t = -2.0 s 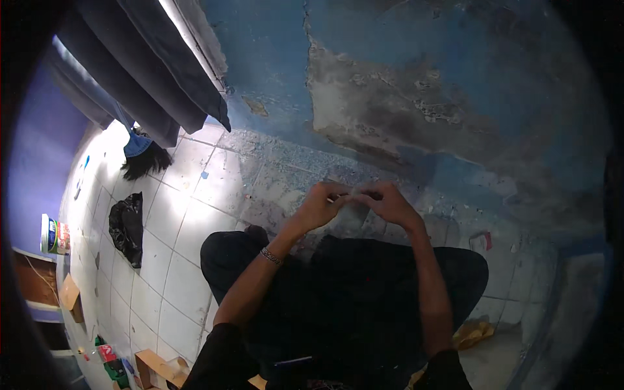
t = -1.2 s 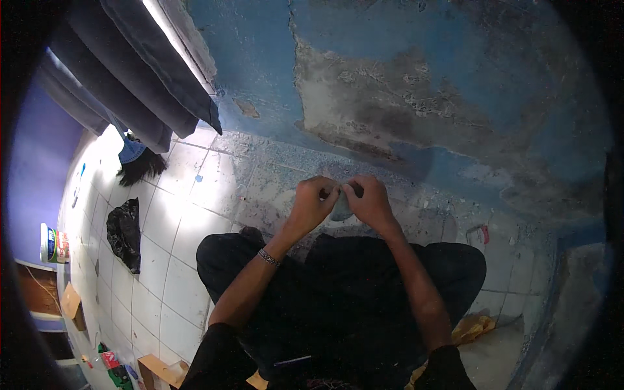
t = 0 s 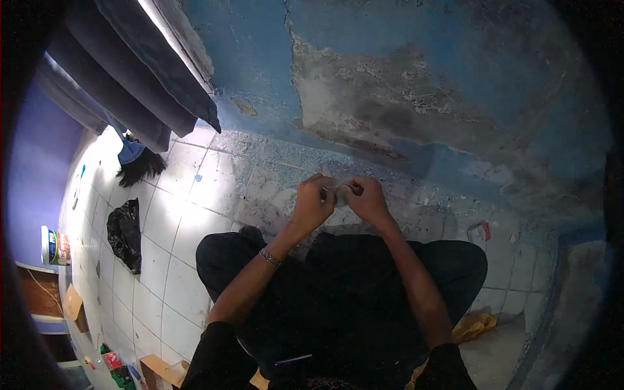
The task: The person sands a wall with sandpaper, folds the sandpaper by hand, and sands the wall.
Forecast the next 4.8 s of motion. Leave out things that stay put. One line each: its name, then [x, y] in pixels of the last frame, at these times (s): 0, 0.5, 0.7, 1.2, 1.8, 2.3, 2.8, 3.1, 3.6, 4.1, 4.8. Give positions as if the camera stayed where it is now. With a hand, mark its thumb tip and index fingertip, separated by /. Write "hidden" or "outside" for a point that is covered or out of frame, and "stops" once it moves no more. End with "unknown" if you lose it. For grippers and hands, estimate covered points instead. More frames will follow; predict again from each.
left hand: [335, 189]/[335, 182] [341, 187]/[339, 187] [340, 186]/[339, 185] [337, 189]/[334, 186] [337, 191]/[333, 192] [337, 191]/[334, 190] [344, 190]/[342, 190] [341, 189]/[340, 188] [346, 193]/[345, 191] [345, 191]/[346, 188] [341, 192]/[344, 186]
right hand: [341, 189]/[349, 191] [349, 183]/[350, 184] [348, 187]/[351, 188] [344, 188]/[350, 190] [343, 188]/[349, 193] [343, 188]/[347, 185] [353, 176]/[352, 174] [353, 179]/[352, 180] [354, 184]/[353, 184] [352, 187]/[351, 183] [357, 185]/[354, 187]

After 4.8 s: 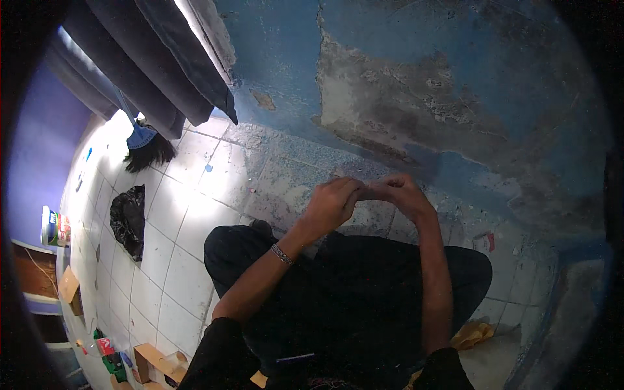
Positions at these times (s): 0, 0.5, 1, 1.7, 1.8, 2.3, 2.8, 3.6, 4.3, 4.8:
gray sandpaper sheet: [368, 194] [364, 187] [360, 188] [365, 182] [365, 182] [367, 184] [361, 193] [361, 192] [356, 186] [352, 187]
left hand: [357, 193]/[361, 186] [358, 197]/[364, 188] [359, 192]/[360, 181] [361, 187]/[364, 173] [362, 189]/[365, 172] [366, 197]/[366, 176] [369, 201]/[364, 195] [361, 196]/[357, 184] [348, 185]/[350, 177] [339, 169]/[346, 175]
right hand: [373, 187]/[370, 189] [372, 191]/[368, 186] [369, 187]/[364, 182] [368, 191]/[364, 182] [368, 190]/[364, 183] [372, 190]/[368, 177] [370, 191]/[370, 182] [369, 179]/[371, 176] [335, 201]/[362, 164] [341, 206]/[356, 165]

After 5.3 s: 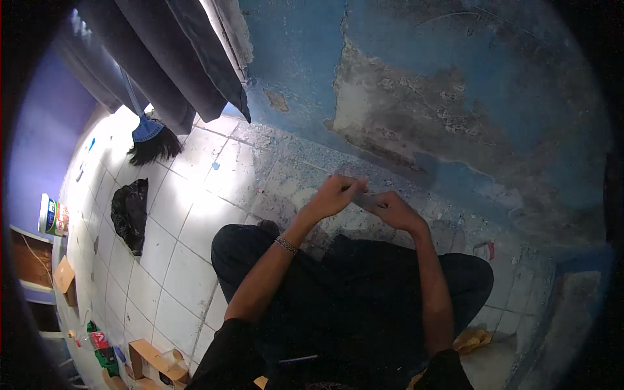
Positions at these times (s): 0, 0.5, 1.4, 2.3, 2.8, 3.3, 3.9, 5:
gray sandpaper sheet: [365, 200] [366, 197] [366, 206] [360, 212] [362, 201] [357, 208] [358, 200] [366, 190]
left hand: [363, 187]/[361, 187] [359, 179]/[358, 179] [361, 197]/[363, 192] [365, 198]/[359, 198] [362, 189]/[356, 190] [366, 197]/[353, 198] [362, 185]/[346, 193] [367, 190]/[358, 192]
right hand: [366, 208]/[367, 210] [385, 186]/[381, 186] [376, 195]/[374, 192] [376, 194]/[377, 194] [376, 191]/[377, 191] [372, 195]/[373, 196] [380, 186]/[378, 183] [381, 181]/[382, 182]

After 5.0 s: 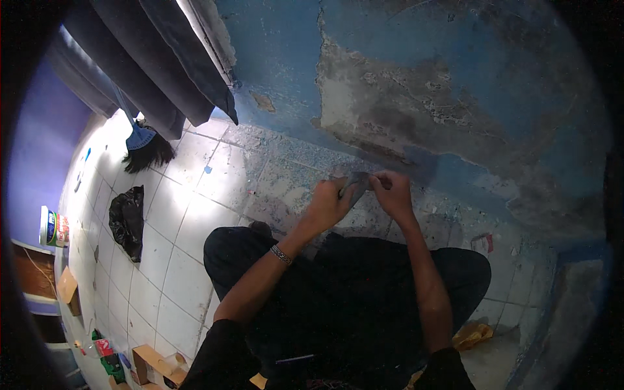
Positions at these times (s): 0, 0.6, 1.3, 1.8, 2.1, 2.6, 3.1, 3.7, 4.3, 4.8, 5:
left hand: [356, 187]/[347, 190] [356, 190]/[346, 171] [347, 197]/[343, 173] [348, 196]/[346, 171] [344, 189]/[339, 167] [347, 203]/[352, 170] [352, 206]/[349, 171] [349, 203]/[345, 176] [348, 199]/[346, 170] [346, 204]/[349, 173] [346, 204]/[351, 173]
right hand: [372, 178]/[373, 178] [373, 175]/[371, 175] [366, 180]/[371, 183] [366, 179]/[368, 179] [366, 180]/[368, 178] [366, 180]/[370, 180] [358, 189]/[366, 188] [356, 187]/[363, 186] [358, 193]/[359, 191] stops

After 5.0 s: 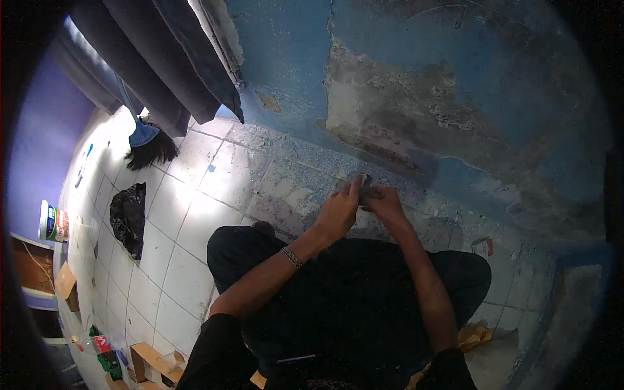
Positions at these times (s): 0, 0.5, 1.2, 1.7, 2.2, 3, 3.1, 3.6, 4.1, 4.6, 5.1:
gray sandpaper sheet: [365, 188] [374, 190] [378, 199] [354, 182] [353, 182] [358, 189] [357, 192] [467, 165] [487, 145] [506, 151] [579, 108]
left hand: [350, 205]/[356, 174] [355, 206]/[367, 180] [355, 212]/[370, 187] [365, 194]/[356, 171] [365, 188]/[363, 185] [371, 199]/[366, 197] [372, 200]/[367, 194] [369, 197]/[357, 187] [372, 208]/[368, 201] [374, 211]/[369, 203] [368, 217]/[363, 206]
right hand: [361, 196]/[362, 197] [362, 202]/[365, 201] [357, 207]/[374, 193] [364, 183]/[363, 185] [356, 191]/[356, 186] [364, 179]/[358, 183] [364, 179]/[359, 184] [471, 163]/[471, 161] [476, 135]/[504, 133] [486, 138]/[521, 135] [552, 84]/[584, 96]

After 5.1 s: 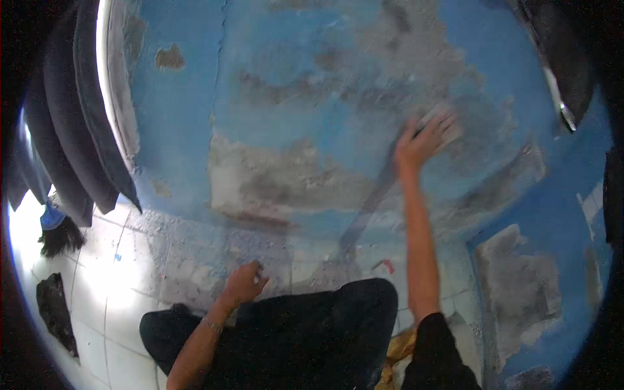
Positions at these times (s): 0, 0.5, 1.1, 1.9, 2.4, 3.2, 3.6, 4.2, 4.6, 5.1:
gray sandpaper sheet: [438, 127] [494, 41] [504, 46] [491, 81] [504, 68] [467, 114] [495, 87] [486, 96] [507, 73] [502, 76]
left hand: [268, 278]/[261, 270] [258, 282]/[257, 272] [262, 279]/[259, 269] [263, 276]/[258, 266] [259, 278]/[254, 269] [263, 282]/[259, 276] [261, 283]/[256, 275] [265, 287]/[259, 276] stops
right hand: [408, 119]/[444, 114] [463, 30]/[490, 26] [470, 34]/[501, 32] [461, 63]/[497, 66] [473, 55]/[505, 58] [444, 107]/[475, 94] [463, 78]/[493, 73] [459, 84]/[492, 79] [479, 67]/[505, 63] [473, 71]/[501, 66]

